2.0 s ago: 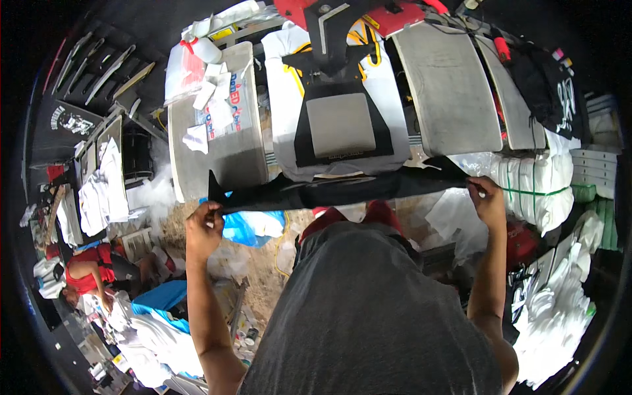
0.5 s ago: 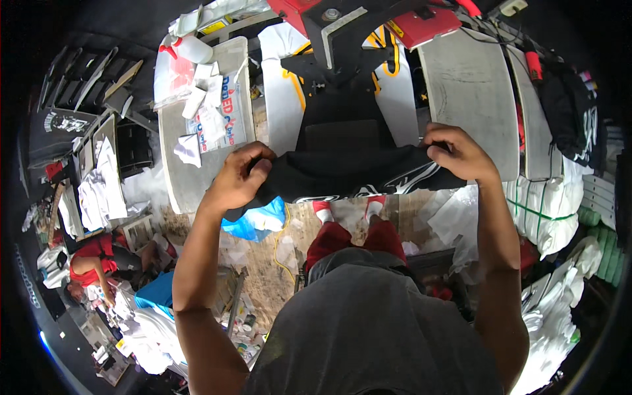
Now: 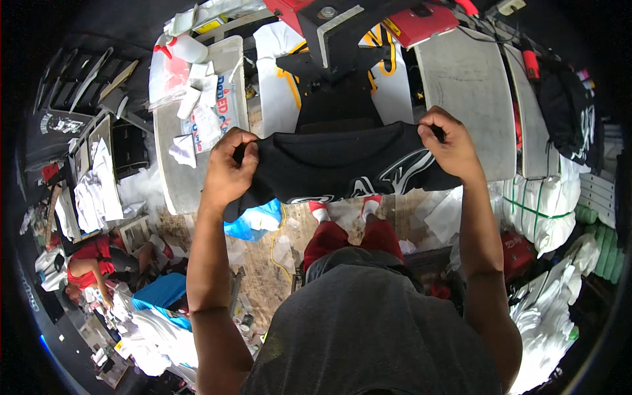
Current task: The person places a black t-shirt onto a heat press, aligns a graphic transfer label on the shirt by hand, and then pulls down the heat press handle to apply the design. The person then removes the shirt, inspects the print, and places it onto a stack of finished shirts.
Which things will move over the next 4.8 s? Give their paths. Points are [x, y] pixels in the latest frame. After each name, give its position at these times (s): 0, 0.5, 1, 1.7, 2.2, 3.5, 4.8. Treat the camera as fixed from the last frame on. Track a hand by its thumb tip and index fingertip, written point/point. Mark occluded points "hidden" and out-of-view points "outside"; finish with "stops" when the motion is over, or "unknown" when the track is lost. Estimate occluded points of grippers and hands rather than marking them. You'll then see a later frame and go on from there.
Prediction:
black t-shirt with white graphic: [341, 168] [336, 159] [335, 158] [340, 165] [337, 164] [335, 169] [340, 181]
translucent transfer label: [208, 127] [208, 127] [208, 127] [208, 127] [208, 127] [213, 124] [339, 145]
left hand: [251, 146]/[253, 142] [263, 124]/[263, 123] [277, 126]/[277, 118] [299, 196]/[305, 185] [323, 155]/[304, 138] [214, 120]/[204, 121] [327, 129]/[320, 115]
right hand: [421, 128]/[424, 128] [406, 110]/[407, 107] [389, 114]/[389, 107] [381, 186]/[376, 176] [368, 129]/[378, 112] [409, 157]/[410, 158] [353, 153]/[352, 133]

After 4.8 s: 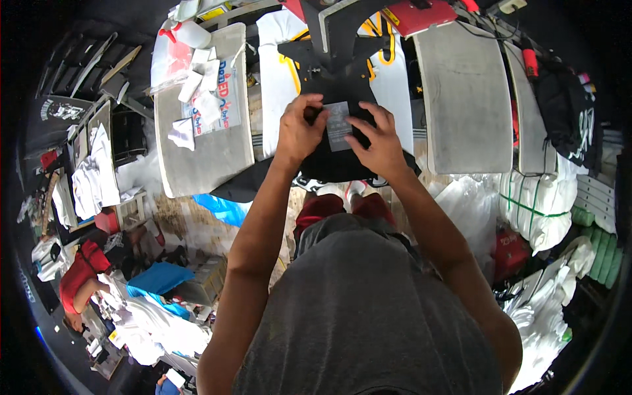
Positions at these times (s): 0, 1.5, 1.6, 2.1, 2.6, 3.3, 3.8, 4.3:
left hand: [326, 112]/[320, 99] [324, 138]/[326, 122] stops

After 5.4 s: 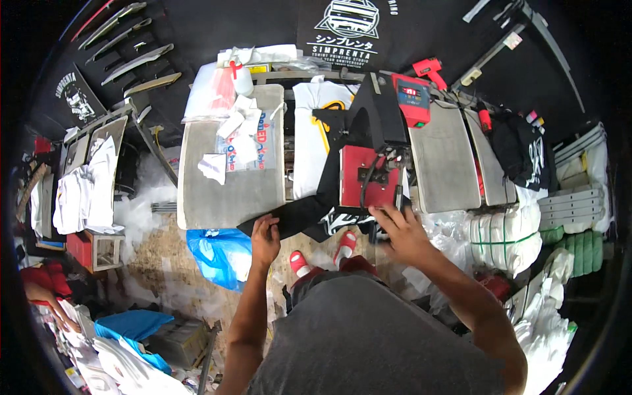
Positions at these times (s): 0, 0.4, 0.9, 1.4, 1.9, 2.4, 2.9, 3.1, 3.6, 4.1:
black t-shirt with white graphic: [326, 209] [315, 212] [321, 222] stops
red and black heat press head with handle: [371, 170] [361, 165] [358, 178] [359, 173] [357, 176] stops
left hand: [274, 222]/[276, 216] [255, 239]/[256, 235] [257, 295]/[254, 295] [255, 277]/[256, 277] [260, 282]/[262, 283] [263, 283]/[264, 284] [263, 280]/[264, 282] [263, 282]/[264, 284] [266, 282]/[267, 283] [268, 279]/[268, 280]
right hand: [386, 240]/[381, 202] [369, 213]/[366, 187] [370, 207]/[367, 183] stops

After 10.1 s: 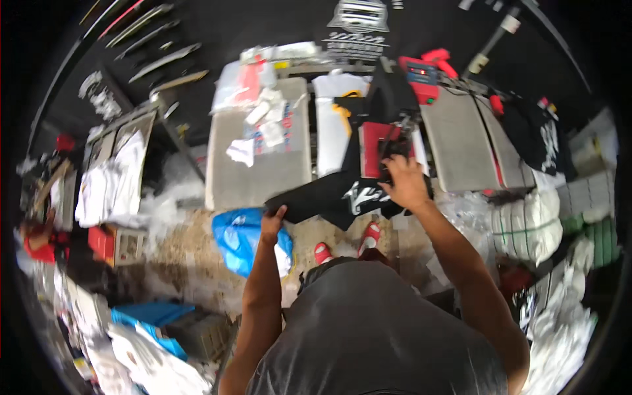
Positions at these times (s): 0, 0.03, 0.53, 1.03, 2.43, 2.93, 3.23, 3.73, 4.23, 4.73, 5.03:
black t-shirt with white graphic: [348, 196] [348, 196] [356, 191] [376, 163] [395, 164] [389, 171] [387, 169] [385, 174] [373, 178] [367, 180] [367, 180]
red and black heat press head with handle: [387, 144] [387, 144] [394, 142] [405, 145] [442, 121] stops
left hand: [284, 203]/[283, 203] [284, 204]/[283, 205] [283, 192]/[291, 195] [344, 143]/[340, 159] [390, 167]/[386, 158] [402, 169]/[392, 156] [406, 167]/[394, 156] [395, 156]/[385, 143] [307, 145]/[302, 146] [322, 282]/[319, 281] [317, 299]/[319, 300]
right hand: [387, 182]/[386, 159] [386, 182]/[386, 159] [421, 201]/[417, 169] [409, 51]/[419, 41] [428, 52]/[425, 36] unknown

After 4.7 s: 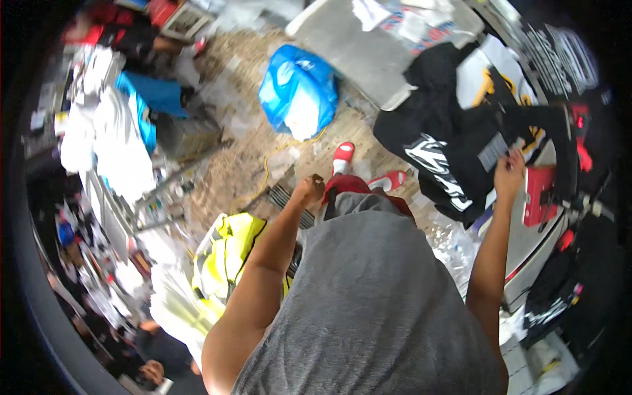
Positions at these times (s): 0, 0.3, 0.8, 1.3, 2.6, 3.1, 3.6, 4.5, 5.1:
left hand: [322, 180]/[320, 177] [304, 187]/[304, 189] [303, 168]/[302, 170] [292, 164]/[294, 166] [300, 155]/[300, 162] [302, 155]/[302, 162] [310, 154]/[307, 142] [314, 146]/[304, 133] [305, 127]/[301, 120]
right hand: [505, 154]/[513, 145] [513, 156]/[521, 147] [505, 162]/[507, 159] [415, 201]/[412, 196] [414, 240]/[414, 236] [412, 241]/[412, 238] [421, 246]/[419, 242] [435, 238]/[434, 236] [431, 246]/[429, 245]

